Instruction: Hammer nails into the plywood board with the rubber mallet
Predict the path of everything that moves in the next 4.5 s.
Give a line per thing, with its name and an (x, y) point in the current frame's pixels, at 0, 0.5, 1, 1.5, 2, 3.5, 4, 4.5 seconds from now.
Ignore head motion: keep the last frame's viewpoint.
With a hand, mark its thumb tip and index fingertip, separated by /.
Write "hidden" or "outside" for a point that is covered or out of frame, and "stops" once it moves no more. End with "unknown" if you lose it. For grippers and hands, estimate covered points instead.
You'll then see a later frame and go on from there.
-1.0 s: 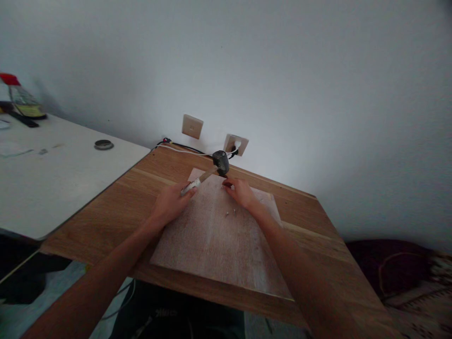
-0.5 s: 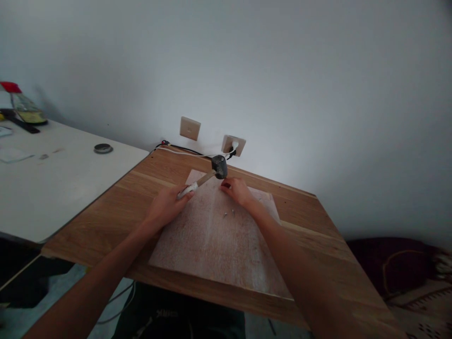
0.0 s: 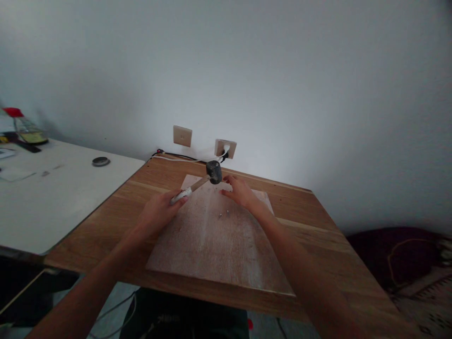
rubber mallet with white handle: (200, 183) (199, 187) (182, 184) (182, 185) (189, 183) (178, 184) (176, 184) (181, 183)
small metal nail: (228, 214) (228, 211) (210, 185) (210, 187) (209, 187) hidden hidden hidden
small metal nail: (220, 217) (220, 217) (220, 217) (220, 217) (220, 217) (203, 182) (202, 183) (202, 187)
left hand: (185, 198)/(184, 195) (184, 199)/(183, 199) (170, 198)/(170, 195) (169, 198)/(171, 196) (173, 198)/(175, 195) (165, 197)/(166, 196) stops
right hand: (221, 191)/(221, 182) (230, 213)/(225, 213) (212, 187)/(208, 187) (213, 189)/(208, 190) (211, 187)/(207, 190) (205, 185)/(203, 186) (205, 187)/(204, 191) (199, 189)/(204, 186)

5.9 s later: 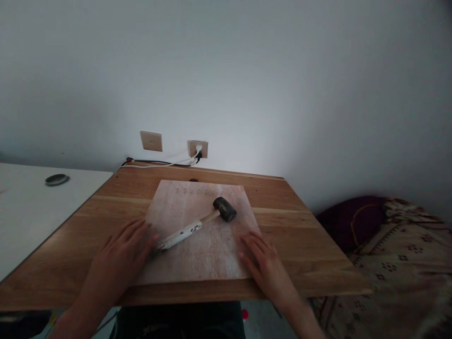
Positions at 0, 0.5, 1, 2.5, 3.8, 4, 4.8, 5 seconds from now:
plywood board: (199, 226) (228, 231) (277, 237) (211, 237) stops
left hand: (154, 240)/(156, 230) (188, 253)/(189, 236) (253, 264)/(250, 246) (192, 275)/(195, 267) (194, 184)/(193, 188) (198, 196)/(195, 197) (201, 194)/(198, 196) (200, 200)/(200, 200)
right hand: (242, 253)/(238, 238) (273, 244)/(272, 238) (341, 266)/(343, 256) (254, 222)/(254, 204) (240, 173)/(239, 182) (230, 196)/(235, 199) (223, 194)/(227, 198) (225, 197)/(226, 199)

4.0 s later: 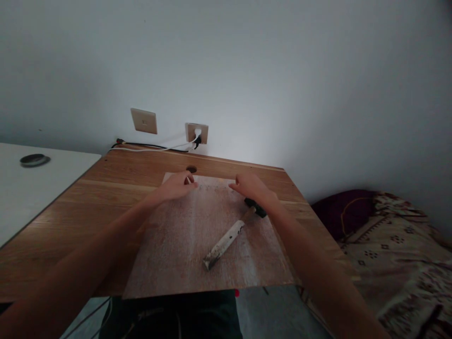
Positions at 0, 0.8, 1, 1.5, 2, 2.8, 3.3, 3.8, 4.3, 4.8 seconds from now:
plywood board: (208, 229) (208, 229) (208, 229) (208, 229) (208, 229) (208, 229) (208, 229) (208, 229) (212, 230) (144, 225)
left hand: (196, 184)/(193, 185) (200, 182)/(197, 185) (198, 188)/(198, 189) (200, 170)/(201, 179) (212, 183)/(209, 187) (205, 182)/(207, 180) (207, 161)/(221, 183) (147, 222)/(150, 212) (147, 252)/(149, 231) unknown
right hand: (230, 185)/(234, 188) (223, 183)/(227, 187) (224, 186)/(225, 188) (215, 184)/(219, 189) (231, 172)/(235, 176) (204, 177)/(196, 173) (246, 202)/(244, 190) (286, 236)/(284, 227) (281, 257)/(276, 249) (213, 253)/(214, 239)

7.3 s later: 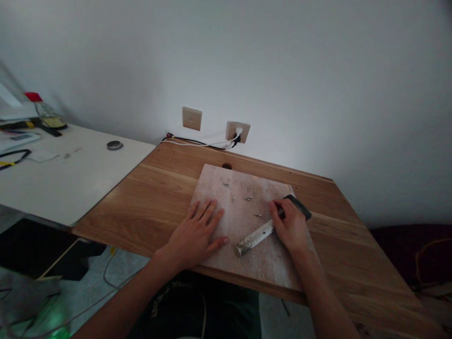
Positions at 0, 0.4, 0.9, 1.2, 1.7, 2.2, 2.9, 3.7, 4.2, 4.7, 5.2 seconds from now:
right hand: (271, 203)/(269, 206) (271, 204)/(269, 209) (270, 204)/(268, 210) (270, 203)/(269, 210) (270, 204)/(269, 210) (269, 204)/(269, 212) (269, 205)/(268, 212) (269, 205)/(271, 214) (269, 205)/(270, 214) (269, 205)/(269, 213) (280, 201)/(279, 204)

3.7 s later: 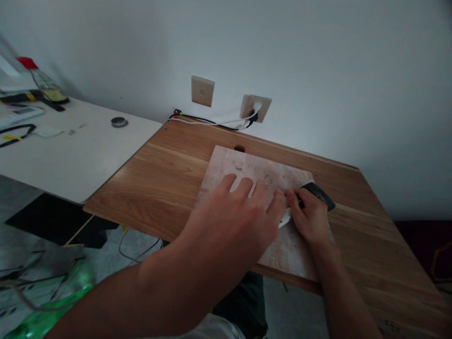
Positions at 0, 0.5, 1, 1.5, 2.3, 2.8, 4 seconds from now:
rubber mallet with white handle: (292, 213) (292, 212) (292, 212) (292, 211) (293, 211) (314, 218) (311, 219)
left hand: (271, 221)/(275, 199) (279, 230)/(285, 207) (246, 204)/(245, 201) (238, 205)/(238, 202) (237, 208)/(239, 202) (238, 208)/(239, 203) (237, 204)/(240, 202)
right hand: (287, 192)/(287, 202) (287, 192)/(287, 202) (287, 192)/(285, 201) (300, 188)/(297, 192) (298, 200)/(293, 197) (321, 204)/(328, 204) (301, 194)/(296, 201)

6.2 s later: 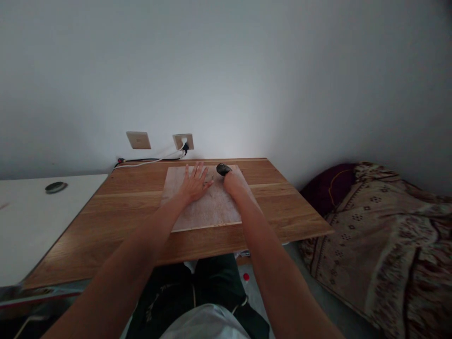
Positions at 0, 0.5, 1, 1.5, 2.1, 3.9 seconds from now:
left hand: (212, 181)/(207, 168) (216, 179)/(211, 172) (209, 172)/(211, 174) (198, 153)/(199, 155) (196, 154)/(200, 156) (194, 178)/(194, 174)

